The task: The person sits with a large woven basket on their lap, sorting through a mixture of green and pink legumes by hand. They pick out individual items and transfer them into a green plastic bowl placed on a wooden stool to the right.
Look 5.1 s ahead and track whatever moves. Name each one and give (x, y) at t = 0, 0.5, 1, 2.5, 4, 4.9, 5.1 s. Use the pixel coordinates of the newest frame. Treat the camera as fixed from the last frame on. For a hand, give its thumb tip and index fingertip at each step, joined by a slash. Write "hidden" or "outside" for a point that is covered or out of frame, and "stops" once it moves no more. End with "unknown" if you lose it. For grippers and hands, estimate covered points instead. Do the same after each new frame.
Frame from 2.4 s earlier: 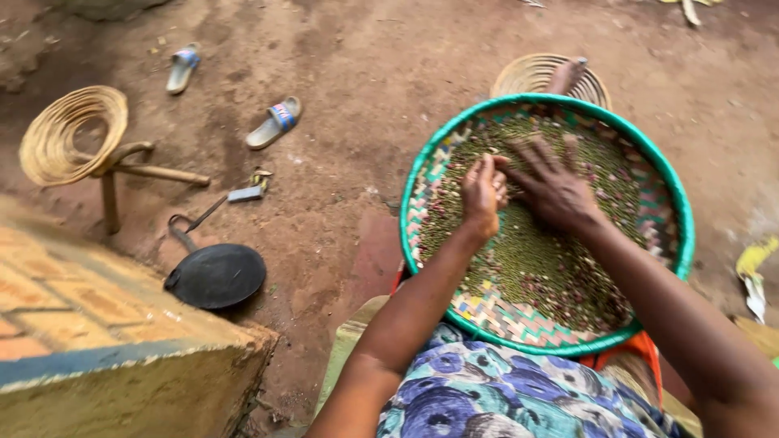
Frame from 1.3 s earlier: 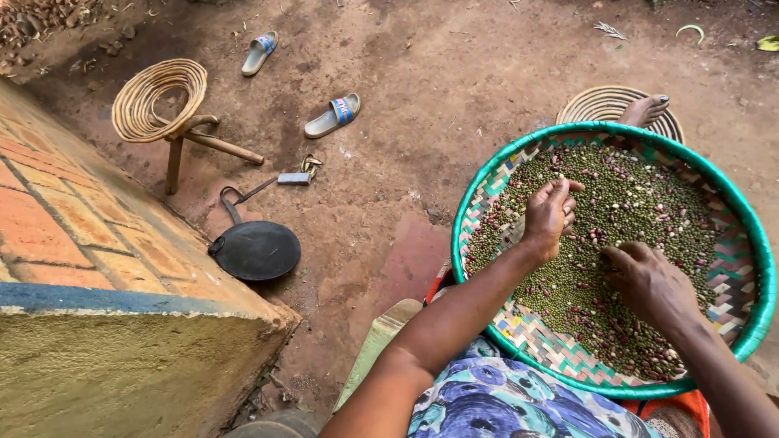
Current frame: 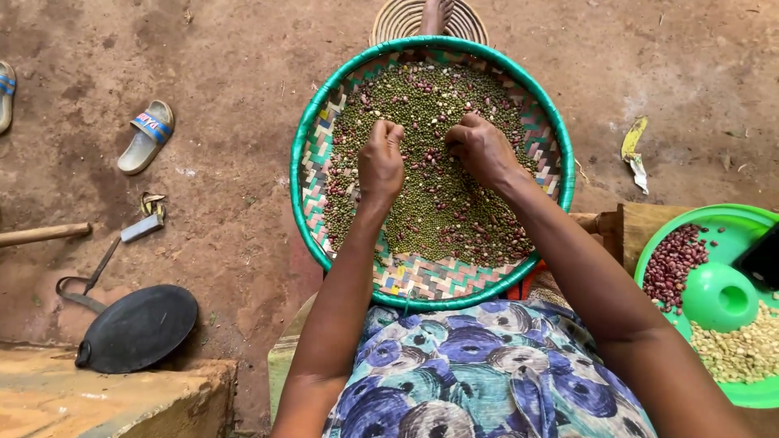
left hand: (397, 126)/(398, 135) (407, 170)/(402, 157) (414, 141)/(407, 161) (416, 173)/(415, 169) (420, 155)/(415, 190) (435, 163)/(434, 156) (433, 145)/(432, 182)
right hand: (451, 150)/(449, 145) (449, 154)/(450, 150) (430, 151)/(427, 137) (420, 181)/(420, 167) (427, 160)/(431, 155) (439, 139)/(441, 138) (450, 129)/(451, 125)

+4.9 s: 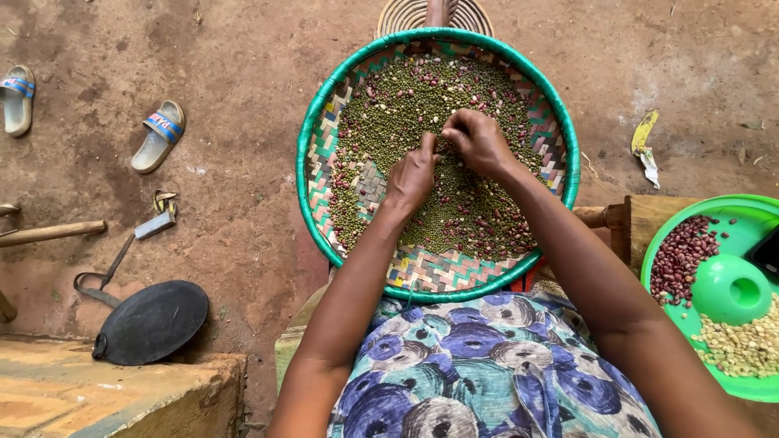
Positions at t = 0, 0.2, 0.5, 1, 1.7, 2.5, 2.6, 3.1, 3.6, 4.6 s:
handful of reddish-pink beans: hidden hidden hidden hidden (422, 163) (392, 146) (393, 147) (365, 147) (369, 144) hidden
left hand: (439, 157)/(438, 150) (437, 139)/(437, 177) (420, 138)/(416, 139) (431, 149)/(436, 161) (411, 123)/(434, 146) (372, 119)/(388, 121) (371, 121)/(387, 121) (345, 121)/(354, 119) (343, 112)/(365, 122) (402, 128)/(393, 136)
right hand: (443, 134)/(445, 132) (454, 123)/(455, 119) (445, 155)/(442, 149) (441, 159)/(442, 146) (444, 124)/(432, 117) (426, 174)/(409, 153) (441, 150)/(427, 114) (484, 219)/(478, 207) (416, 129)/(406, 118) (421, 143)/(421, 133)

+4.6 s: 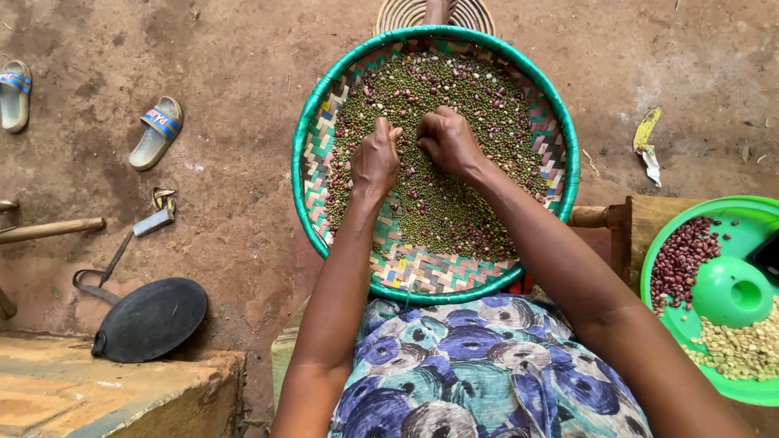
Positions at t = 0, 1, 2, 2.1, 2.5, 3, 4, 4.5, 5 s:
left hand: (400, 130)/(391, 138) (400, 149)/(396, 146) (384, 117)/(386, 116) (384, 116)/(386, 115) (383, 117)/(384, 117) (375, 130)/(372, 124) (399, 149)/(391, 152) (395, 142)/(388, 147) (392, 151)/(395, 149)
right hand: (419, 144)/(419, 135) (423, 143)/(423, 132) (426, 132)/(425, 127) (428, 125)/(428, 119) (407, 147)/(404, 141) (416, 140)/(408, 133) (406, 186)/(407, 179) (409, 178)/(407, 165) (420, 143)/(422, 131)

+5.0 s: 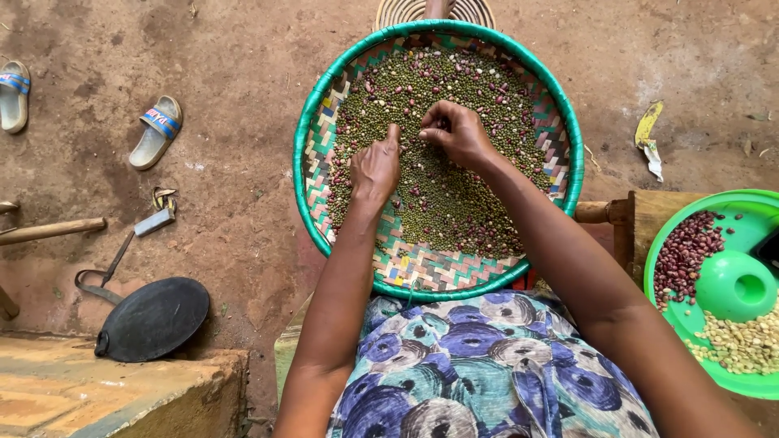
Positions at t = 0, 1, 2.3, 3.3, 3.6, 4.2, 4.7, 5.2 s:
left hand: (394, 146)/(396, 145) (407, 143)/(398, 142) (387, 132)/(384, 136) (397, 163)/(394, 162) (398, 150)/(399, 147) (428, 141)/(424, 159) (418, 149)/(417, 148) (412, 122)/(416, 144)
right hand: (421, 138)/(423, 126) (423, 141)/(423, 135) (406, 157)/(406, 153) (411, 175)/(415, 170) (450, 123)/(442, 115) (450, 162)/(451, 156) (458, 171)/(457, 165) (455, 153)/(458, 151)

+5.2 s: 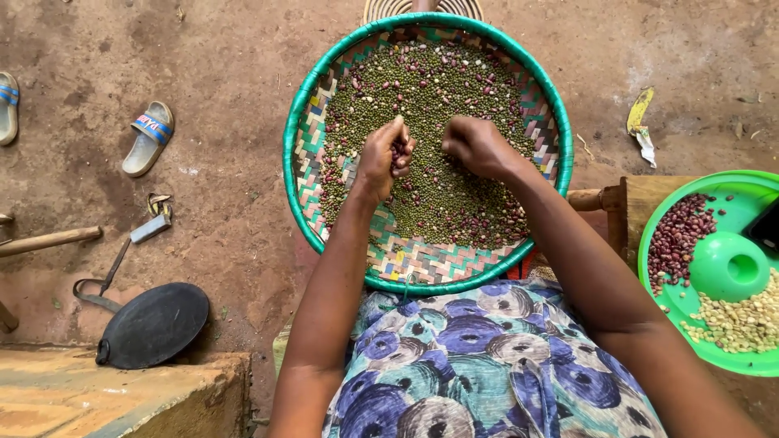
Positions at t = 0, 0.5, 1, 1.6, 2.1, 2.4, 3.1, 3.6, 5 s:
handful of reddish-pink beans: (397, 156) (399, 166) (373, 154) (394, 152) (418, 159) (409, 169) (428, 176) (439, 148) hidden
left hand: (397, 118)/(403, 139) (396, 121)/(406, 138) (352, 115)/(370, 125) (377, 114)/(395, 122) (405, 113)/(423, 124) (397, 127)/(414, 134) (414, 142)/(427, 144) (430, 112)/(446, 111) (447, 202)/(449, 196)
right hand: (443, 147)/(446, 144) (454, 174)/(439, 140) (399, 213)/(369, 185) (432, 264)/(415, 221) (477, 219)/(501, 170) (442, 242)/(416, 225) (511, 121)/(514, 121) (496, 128)/(498, 114) (461, 210)/(463, 204)

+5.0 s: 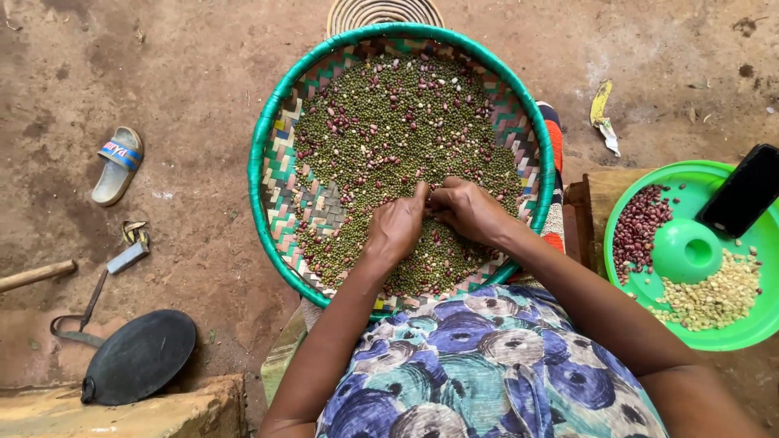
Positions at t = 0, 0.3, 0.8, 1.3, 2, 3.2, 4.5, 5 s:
left hand: (420, 215)/(421, 210) (426, 205)/(422, 205) (407, 179)/(403, 177) (409, 177)/(409, 176) (413, 178)/(411, 176) (424, 181)/(421, 195) (394, 162)/(405, 167) (360, 122)/(369, 136)
right hand: (434, 222)/(436, 216) (450, 206)/(444, 204) (431, 207)/(429, 198) (425, 210)/(427, 205) (439, 194)/(439, 188) (440, 169)/(442, 169) (434, 111)/(423, 114) (423, 129)/(424, 120)

